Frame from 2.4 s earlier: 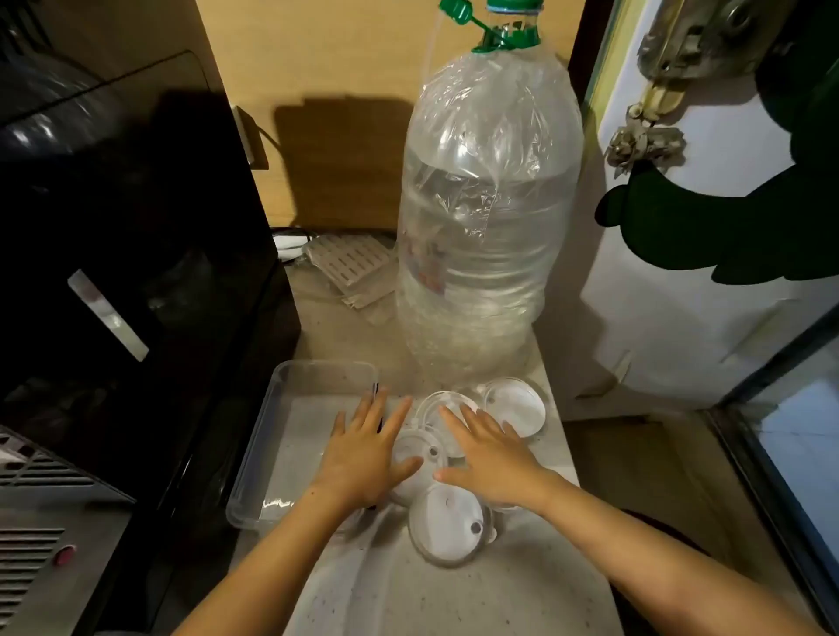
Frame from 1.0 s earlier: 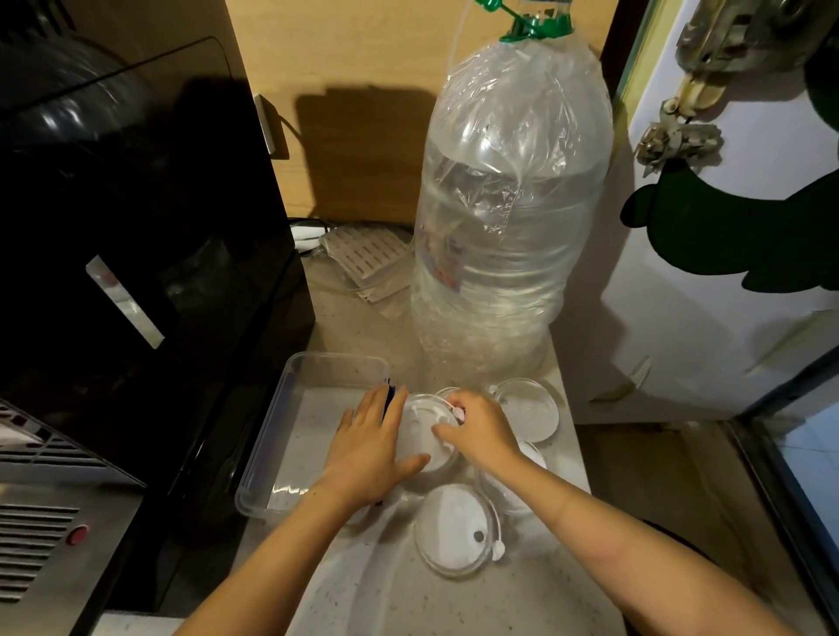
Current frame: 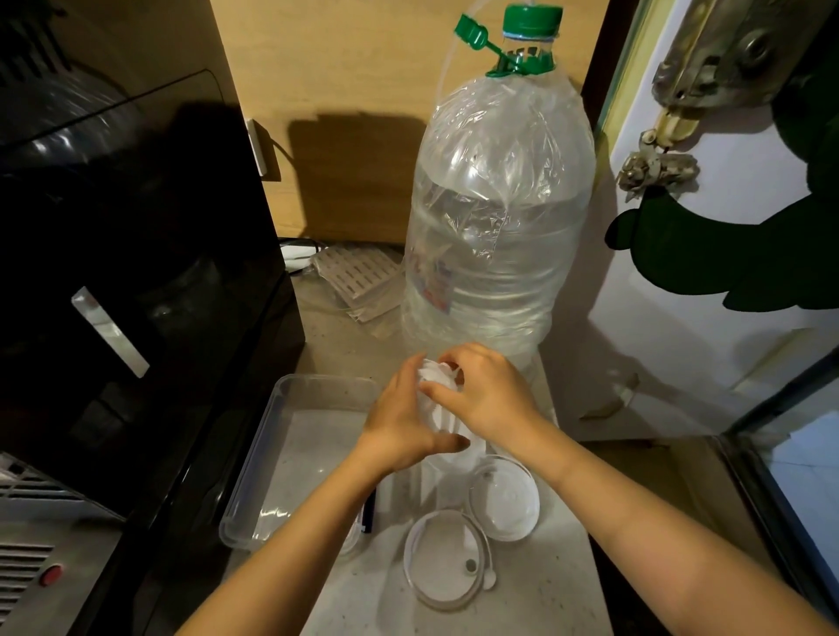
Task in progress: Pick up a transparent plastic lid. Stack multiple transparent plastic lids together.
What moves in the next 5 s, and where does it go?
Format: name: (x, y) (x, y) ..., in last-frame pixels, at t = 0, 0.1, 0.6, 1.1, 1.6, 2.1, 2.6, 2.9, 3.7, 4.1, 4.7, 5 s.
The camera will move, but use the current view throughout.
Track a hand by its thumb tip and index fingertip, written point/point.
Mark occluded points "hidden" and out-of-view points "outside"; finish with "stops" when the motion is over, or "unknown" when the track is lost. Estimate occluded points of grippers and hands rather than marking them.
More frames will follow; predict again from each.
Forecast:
round transparent plastic lid: (437, 396) (424, 395) (385, 400) (372, 400) (377, 388) (383, 373) (388, 372) (392, 376) hidden hidden hidden hidden
round transparent plastic lid: (459, 446) (459, 446) (448, 439) (440, 435) (448, 359) (401, 366) (401, 366) (405, 369) (406, 383) (405, 385) (406, 379) (408, 376)
round transparent plastic lid: (512, 431) (512, 431) (512, 431) (512, 431) (512, 431) (512, 431) (512, 431) (512, 431) (515, 430) (510, 427) (503, 369) (452, 363)
left hand: (469, 440)/(427, 349) (460, 438)/(417, 352) (396, 439)/(402, 360) (371, 436)/(398, 376) (375, 422)/(391, 368) (402, 406)/(412, 349) (415, 406)/(412, 346) (418, 405)/(416, 347) (410, 425)/(413, 363) (409, 428)/(411, 359) (397, 405)/(410, 358) (407, 395)/(421, 351)
right hand: (417, 372)/(436, 353) (433, 346)/(445, 331) (448, 471)/(441, 403) (438, 474)/(433, 399) (433, 402)/(450, 318) (378, 403)/(384, 332) (376, 402)/(386, 323) (380, 406)/(392, 330) (478, 427)/(515, 373) (473, 448)/(504, 399) (468, 383)/(501, 327) (422, 385)/(439, 321)

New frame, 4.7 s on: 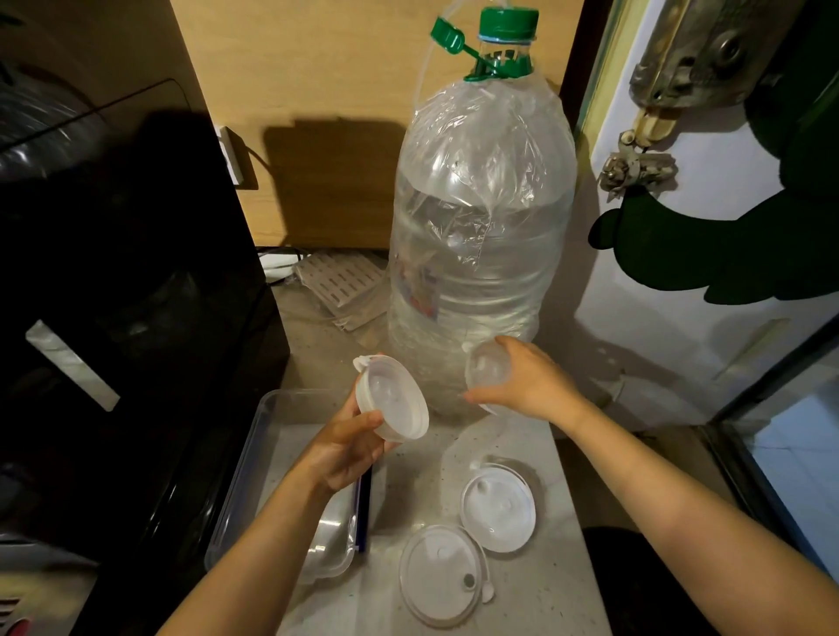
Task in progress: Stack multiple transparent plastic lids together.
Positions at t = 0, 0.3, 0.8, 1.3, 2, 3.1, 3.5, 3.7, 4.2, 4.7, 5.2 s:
round transparent plastic lid: (493, 378) (441, 377) (401, 387) (398, 397) (405, 418) (409, 431) (415, 420) hidden hidden hidden hidden
round transparent plastic lid: (498, 507) (498, 507) (498, 507) (498, 507) (496, 511) (516, 458) (475, 392) (435, 402) (415, 407) (414, 414) (411, 418)
left hand: (386, 424)/(399, 370) (396, 413)/(409, 362) (393, 406)/(411, 363) (390, 420)/(410, 383) (391, 430)/(410, 383) (397, 441)/(413, 396) (400, 431)/(423, 395) (401, 417)/(427, 384) (395, 418)/(425, 379) (400, 423)/(426, 388) (405, 423)/(423, 388)
right hand: (458, 394)/(490, 334) (411, 400)/(427, 332) (371, 410)/(388, 338) (367, 422)/(382, 348) (495, 540)/(483, 435) (514, 498)/(503, 406) (464, 434)/(461, 324) (433, 448)/(422, 338) (421, 458)/(395, 346) (427, 466)/(391, 351) (427, 467)/(391, 356)

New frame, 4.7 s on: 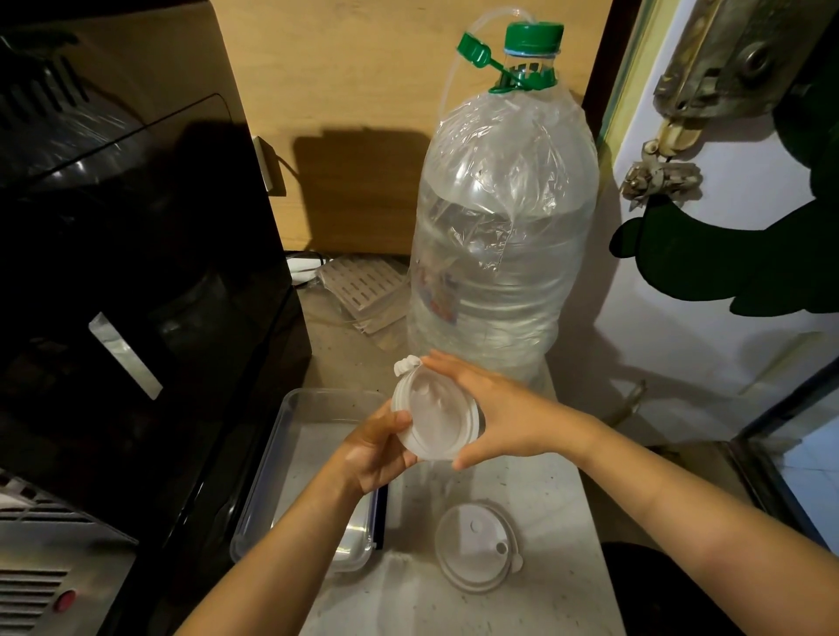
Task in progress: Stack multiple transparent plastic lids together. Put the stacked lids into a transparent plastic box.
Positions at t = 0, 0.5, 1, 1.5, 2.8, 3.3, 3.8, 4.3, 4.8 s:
round transparent plastic lid: (437, 412) (433, 416) (419, 436) (422, 460) (449, 379) hidden hidden hidden hidden
round transparent plastic lid: (475, 545) (475, 545) (475, 545) (473, 553) (495, 333) (458, 347) (439, 368) (423, 378) (365, 389)
left hand: (422, 421)/(446, 389) (426, 422)/(443, 390) (401, 454)/(420, 406) (412, 465)/(424, 420) (427, 388)/(440, 353) (428, 373)/(447, 341) (421, 377)/(436, 344) (429, 382)/(431, 350) (389, 414)/(350, 343)
right hand: (445, 465)/(413, 352) (446, 467)/(413, 357) (454, 515)/(455, 418) (455, 589)/(441, 505) (476, 350)/(505, 296) (443, 394)/(470, 349) (423, 425)/(437, 324) (412, 440)/(417, 320) (364, 364)/(359, 358)

